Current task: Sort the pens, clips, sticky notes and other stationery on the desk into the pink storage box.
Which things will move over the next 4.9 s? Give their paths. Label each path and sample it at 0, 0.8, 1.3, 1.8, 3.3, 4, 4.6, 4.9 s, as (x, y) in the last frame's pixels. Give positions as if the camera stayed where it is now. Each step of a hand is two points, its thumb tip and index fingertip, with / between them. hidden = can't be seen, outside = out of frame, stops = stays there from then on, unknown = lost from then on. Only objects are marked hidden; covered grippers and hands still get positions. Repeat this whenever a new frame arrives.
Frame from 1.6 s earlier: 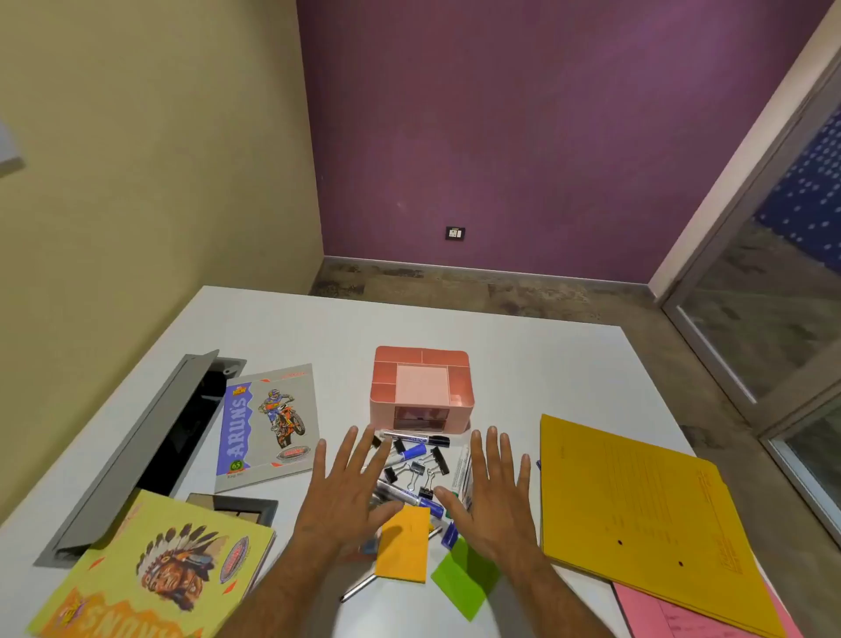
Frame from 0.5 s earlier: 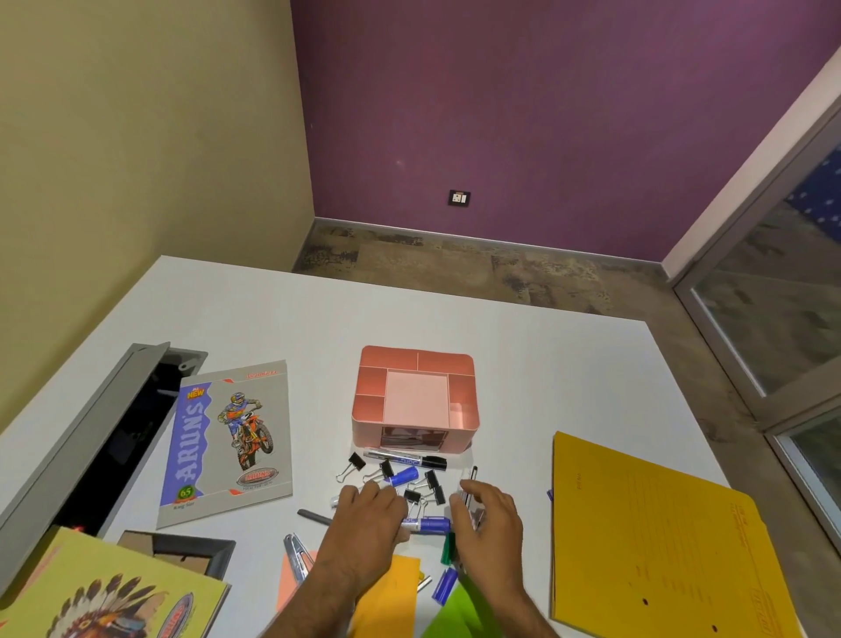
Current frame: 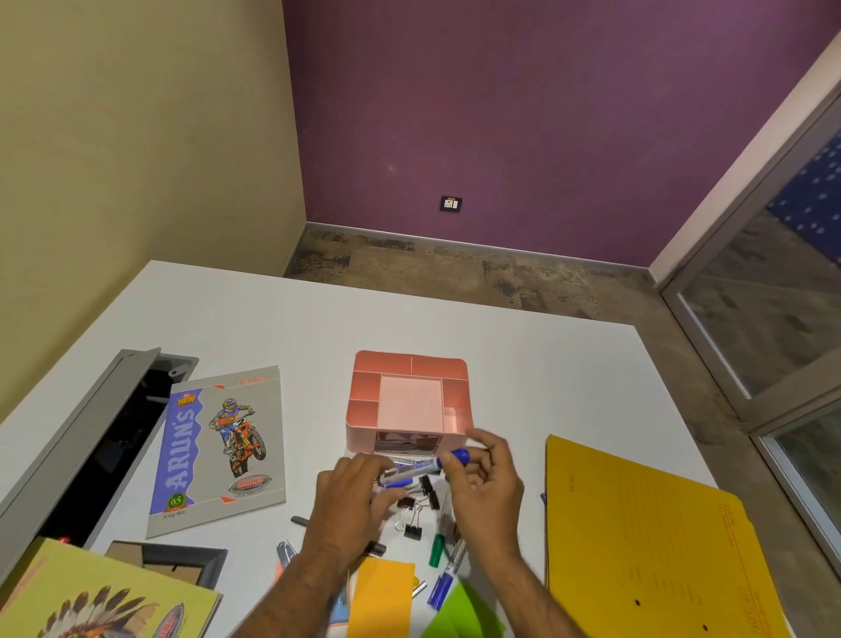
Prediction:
blue-capped marker: (426, 467) hidden hidden (462, 424) stops
blue-capped marker: (384, 488) (378, 487) (426, 459) (475, 402) (450, 421) stops
black-capped marker: (401, 464) (401, 464) (410, 464) (420, 464) (503, 388) (465, 416) stops
green-capped marker: (440, 539) (440, 539) (440, 539) (440, 539) (451, 504) (449, 502) (488, 448) (506, 393)
blue-capped marker: (448, 574) (448, 574) (448, 574) (448, 574) (448, 574) (448, 574) (448, 574) (464, 551)
left hand: (402, 484)/(395, 470) (347, 503)/(351, 494) (400, 477)/(404, 467) (386, 500)/(407, 472) (454, 533)/(434, 513) (446, 507)/(433, 509) (486, 505)/(450, 503) (468, 580)/(443, 554)
right hand: (445, 457)/(464, 435) (466, 425)/(465, 415) (439, 441)/(451, 423) (472, 397)/(478, 393) (518, 392)/(530, 382) (481, 446)/(478, 415) (485, 464)/(485, 420) (494, 403)/(520, 367)

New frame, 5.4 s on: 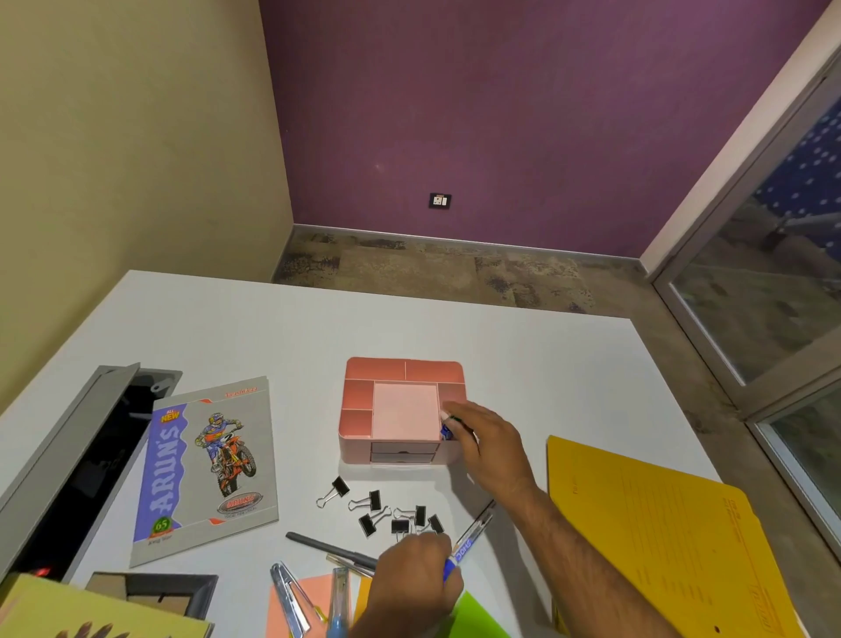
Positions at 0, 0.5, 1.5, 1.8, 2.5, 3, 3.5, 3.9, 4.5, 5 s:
green-capped marker: (475, 410) (448, 419) stops
blue-capped marker: (463, 550) (449, 505) (482, 397) (471, 407) (462, 419) stops
dark grey pen: (334, 550) (334, 550) (350, 559) (348, 555) (371, 518) (403, 473) (461, 369) (446, 381) stops
yellow-capped pen: (351, 564) (351, 564) (351, 564) (351, 564) (351, 564) (351, 564) (361, 578) (384, 576) (416, 466) (454, 399)
left hand: (453, 564)/(439, 563) (470, 505)/(454, 501) (330, 532)/(350, 518) (318, 554)/(338, 538) (346, 528)/(354, 525) (381, 493)/(386, 472) (355, 560)/(368, 541) (353, 562)/(351, 563) (393, 491)/(392, 495) (429, 538)/(411, 525)
right hand: (455, 421)/(446, 406) (479, 464)/(465, 448) (485, 405)/(505, 374) (470, 414)/(473, 397) (470, 444)/(467, 429) (425, 459)/(436, 434) (472, 366)/(481, 365) (471, 384)/(465, 375) (445, 420)/(449, 410) (474, 384)/(472, 377)

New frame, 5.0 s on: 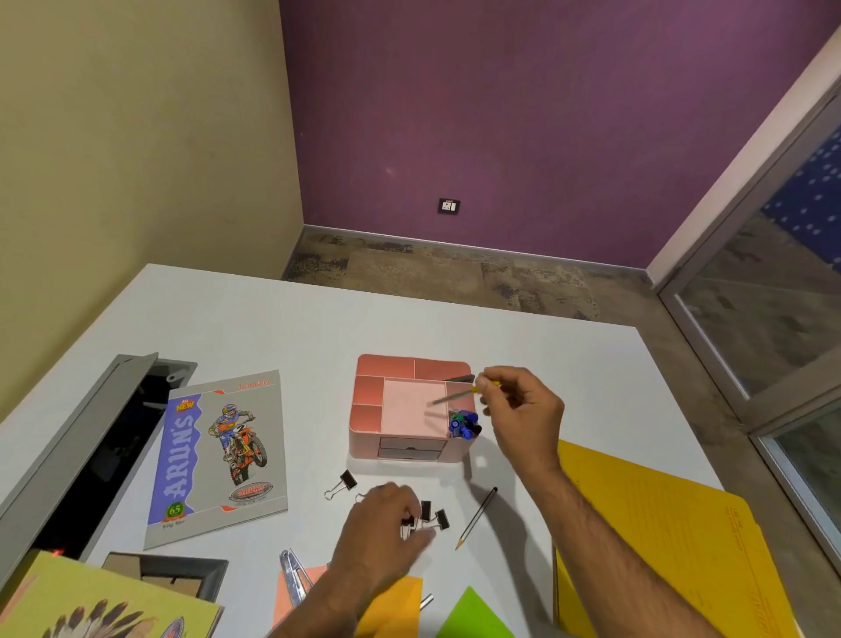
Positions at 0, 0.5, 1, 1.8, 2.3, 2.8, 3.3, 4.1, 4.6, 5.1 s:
yellow-capped pen: (467, 393) (465, 367) (456, 370) stops
silver pen: (426, 601) hidden hidden (453, 416) (488, 344) (462, 375) (468, 377) stops
striped pencil: (476, 518) (476, 518) (476, 518) (476, 518) (481, 510) (490, 530) (487, 483) (450, 391) hidden hidden
left hand: (435, 532)/(418, 518) (434, 592)/(422, 567) (431, 527)/(428, 535) (451, 424)/(445, 422) (471, 536)/(456, 514) (447, 536)/(446, 526) (429, 501)/(444, 491) (356, 438)/(356, 443) (304, 477)/(288, 473) (304, 471)/(286, 468)
right hand: (484, 382)/(482, 375) (470, 367)/(465, 354) (472, 386)/(462, 365) (471, 436)/(462, 406) (495, 340)/(504, 319) (478, 367)/(477, 353) (477, 404)/(474, 385) (463, 388)/(459, 378) (437, 370)/(434, 370) (438, 383)/(435, 376)

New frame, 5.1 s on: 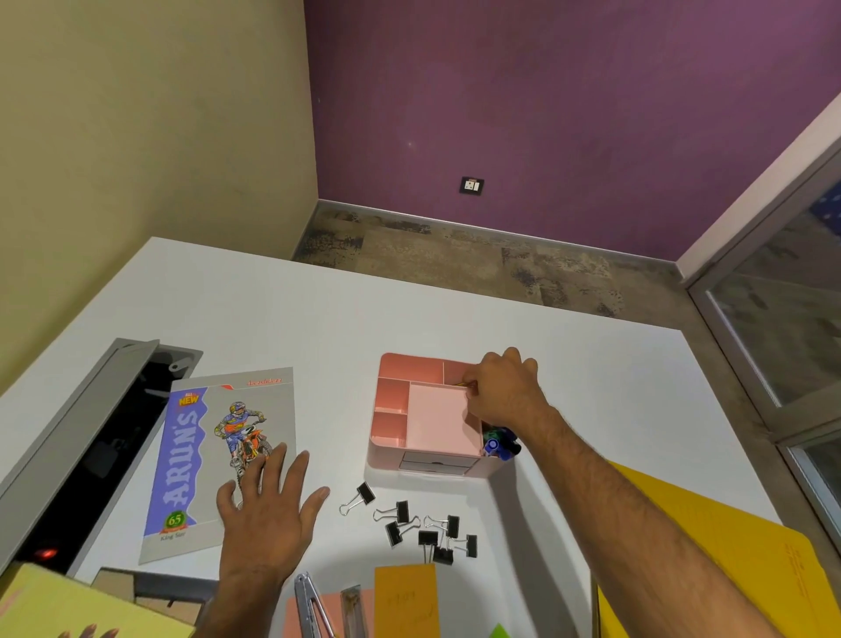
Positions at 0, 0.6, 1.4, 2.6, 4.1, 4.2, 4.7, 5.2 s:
glue bottle with blue cap: (353, 613) (353, 613) (351, 560) (388, 397) hidden hidden (393, 406) (393, 406)
silver and yellow stapler: (313, 608) (313, 608) (313, 608) (310, 619) (389, 421) (389, 422) (392, 434) (392, 434)
orange sticky note pad: (406, 601) (406, 601) (406, 601) (406, 601) (406, 601) (406, 601) (406, 601) (398, 629)
left hand: (317, 483)/(296, 474) (318, 490)/(297, 474) (353, 493)/(359, 480) (397, 399)/(387, 387) (324, 488)/(312, 460) (324, 488)/(312, 460) (323, 487)/(311, 464) (342, 508)/(335, 484)
right hand: (470, 391)/(466, 381) (388, 468)/(386, 451) (365, 522)/(374, 520) outside/(334, 633) (365, 449)/(380, 394) (365, 450)/(381, 397) (384, 555)/(384, 527) (410, 633)/(407, 566)

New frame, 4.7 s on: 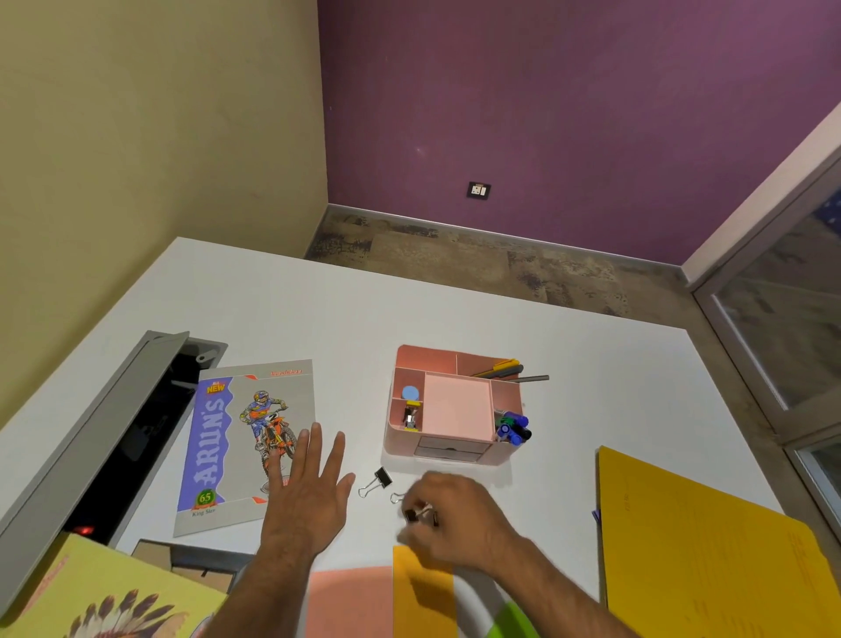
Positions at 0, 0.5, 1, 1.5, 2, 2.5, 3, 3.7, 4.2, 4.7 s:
orange sticky note pad: (423, 595) (418, 596) (435, 469) (436, 360) (421, 355) stops
pink sticky note pad: (350, 601) (350, 601) (363, 594) (362, 586) (403, 528) (442, 440) (456, 342) (420, 356) (419, 368) hidden
green sticky note pad: (511, 624) (511, 624) (511, 624) (511, 624) (511, 624) (511, 624) (511, 624) (503, 611) (500, 568) (453, 411)
left hand: (344, 470)/(331, 451) (362, 490)/(354, 468) (382, 627)/(376, 551) (377, 615)/(372, 544) (400, 509)/(409, 489) (450, 452)/(421, 429) (521, 610)/(532, 579) (477, 631)/(481, 589) (474, 550)/(479, 544) (437, 413)/(434, 408)
right hand: (404, 530)/(403, 506) (428, 605)/(424, 544) (445, 462)/(452, 447) (451, 352)/(448, 347) (442, 374)/(442, 364) (462, 418)/(453, 414) (483, 346)/(478, 333) (438, 352)/(432, 339) (448, 368)/(440, 354) (437, 399)/(437, 389)

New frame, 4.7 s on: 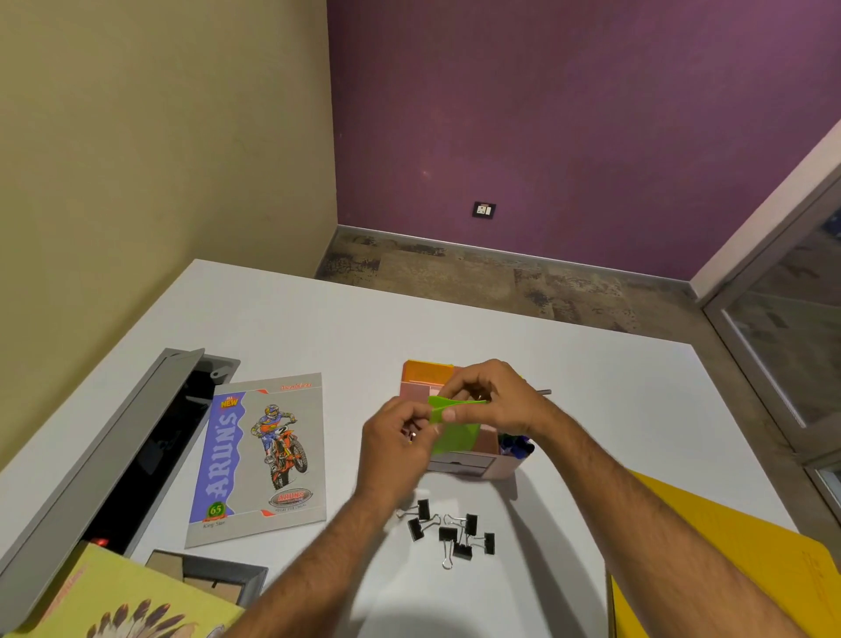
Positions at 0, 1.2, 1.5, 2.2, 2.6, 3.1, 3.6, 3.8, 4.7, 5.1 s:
green sticky note pad: (455, 424) (422, 377) (424, 381) (432, 383) stops
clear plastic drawer: (461, 462) (461, 462) (461, 462) (458, 460) (458, 461) (458, 480) stops
black binder clip: (488, 543) (488, 543) (488, 543) (488, 543) (488, 543) (488, 543) (482, 538) (480, 535) (480, 568) (480, 567)
left hand: (440, 426)/(437, 421) (376, 506)/(350, 461) (377, 506)/(351, 466) (377, 509)/(350, 466) (377, 513)/(349, 468) (376, 511)/(349, 468) (374, 511)/(348, 469) (373, 507)/(350, 469) (364, 502)/(348, 470) (364, 506)/(349, 470)
right hand: (439, 413)/(440, 403) (432, 382)/(428, 371) (436, 380)/(434, 367) (457, 453)/(443, 465) (457, 446)/(443, 450) (448, 494)/(434, 498) (405, 588)/(435, 530) (386, 594)/(411, 521) (367, 604)/(393, 538) (355, 566)/(381, 516)

